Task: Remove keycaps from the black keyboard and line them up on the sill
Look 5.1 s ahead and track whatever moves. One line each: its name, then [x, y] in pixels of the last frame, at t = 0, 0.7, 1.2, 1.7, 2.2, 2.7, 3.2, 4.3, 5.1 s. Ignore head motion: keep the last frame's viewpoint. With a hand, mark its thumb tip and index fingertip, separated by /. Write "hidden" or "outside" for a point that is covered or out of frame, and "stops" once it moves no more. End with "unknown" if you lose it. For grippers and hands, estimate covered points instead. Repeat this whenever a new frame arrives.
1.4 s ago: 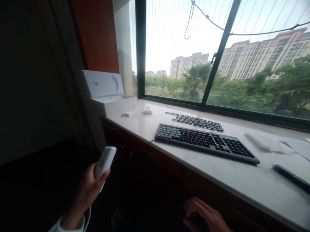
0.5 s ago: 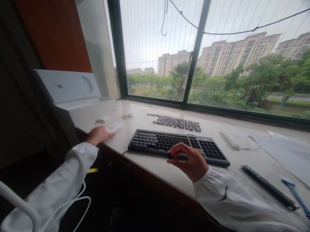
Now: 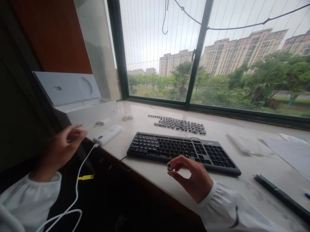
black keycap: [170, 168] [169, 165] [176, 161] [160, 119] [160, 119] hidden hidden hidden hidden
right hand: [170, 171]/[172, 168] [172, 170]/[173, 163] [180, 162]/[180, 156] [182, 153]/[182, 154] [183, 153]/[183, 156] [183, 151]/[183, 155] [180, 153]/[181, 156] [179, 155]/[181, 158] [180, 155]/[183, 156]

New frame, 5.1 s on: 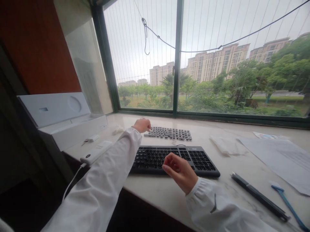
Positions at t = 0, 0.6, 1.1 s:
black utility knife: [258, 195] [246, 185] hidden
left hand: [150, 131]/[150, 129] [128, 160]/[133, 155] [128, 161]/[134, 159]
right hand: [162, 165]/[165, 166] [243, 187]/[253, 188] unknown

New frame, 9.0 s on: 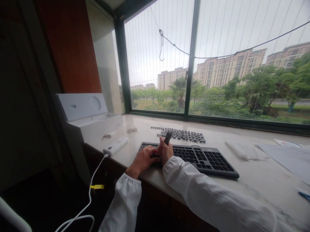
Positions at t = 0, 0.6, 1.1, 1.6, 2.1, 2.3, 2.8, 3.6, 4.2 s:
black utility knife: [166, 142] [166, 142] [163, 142] [163, 142] [167, 143] [168, 143] [174, 142] [190, 158] [185, 166]
black keycap: hidden hidden hidden hidden hidden hidden [151, 153] [155, 135] hidden
left hand: [160, 160]/[158, 156] [159, 159]/[157, 156] [158, 158]/[157, 156] [160, 157]/[157, 156] [160, 159]/[157, 154] [160, 159]/[158, 154] [156, 154]/[156, 150] [155, 137]/[155, 135] [160, 131]/[160, 130]
right hand: [161, 136]/[163, 145] [160, 138]/[162, 147] [157, 140]/[159, 148] [157, 140]/[158, 149] [161, 139]/[161, 149] [163, 139]/[163, 148] [167, 136]/[169, 146] [187, 159]/[189, 159] [185, 161]/[187, 165]

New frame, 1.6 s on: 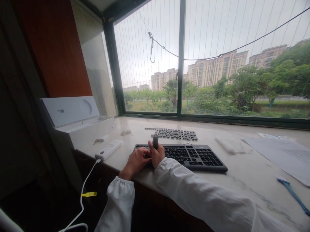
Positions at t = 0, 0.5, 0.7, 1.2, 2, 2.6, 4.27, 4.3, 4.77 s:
black utility knife: [155, 143] [159, 143] [161, 144] [167, 142] [182, 157] [177, 165] [177, 163] [177, 162] [184, 154]
black keycap: hidden hidden hidden [145, 155] [148, 137] hidden hidden hidden hidden
left hand: [153, 159]/[151, 157] [154, 160]/[151, 156] [154, 160]/[152, 155] [149, 155]/[150, 151] [148, 139]/[148, 136] [154, 132]/[154, 131] [153, 129]/[152, 129] [153, 129]/[152, 129] [150, 143]/[150, 144]
right hand: [149, 142]/[152, 151] [153, 140]/[154, 149] [155, 140]/[156, 148] [159, 136]/[162, 147] [180, 157]/[181, 157] [178, 160]/[180, 163] [178, 157]/[180, 160] [178, 157]/[180, 160] [182, 155]/[183, 154]

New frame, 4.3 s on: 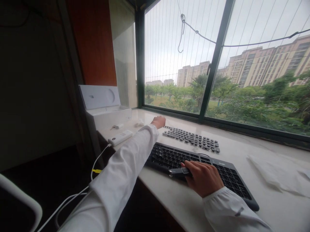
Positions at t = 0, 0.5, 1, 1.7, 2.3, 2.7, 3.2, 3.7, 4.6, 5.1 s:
black utility knife: [183, 171] [193, 165] [195, 140] [169, 140] [162, 139] [166, 138] [159, 141] [161, 142] [155, 144] [160, 145]
left hand: [165, 126]/[165, 126] [156, 142]/[157, 142] [151, 152]/[153, 153] [150, 152]/[152, 155] [149, 152]/[151, 154] [149, 152]/[152, 154] [152, 159]/[152, 155] stops
right hand: [185, 167]/[187, 170] [192, 165]/[193, 165] [184, 134]/[188, 147] [161, 136]/[163, 144] [155, 136]/[155, 146] [158, 135]/[160, 144] [152, 138]/[154, 148] [152, 138]/[154, 148] [147, 141]/[152, 150] [150, 141]/[154, 152]

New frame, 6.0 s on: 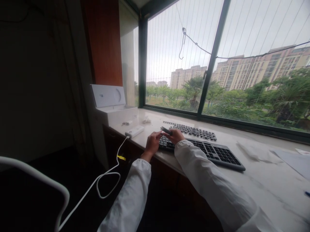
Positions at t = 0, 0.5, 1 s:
black utility knife: [167, 131] [167, 131] [187, 136]
right hand: [163, 134]/[168, 137] [163, 133]/[166, 137] [189, 138]/[189, 138]

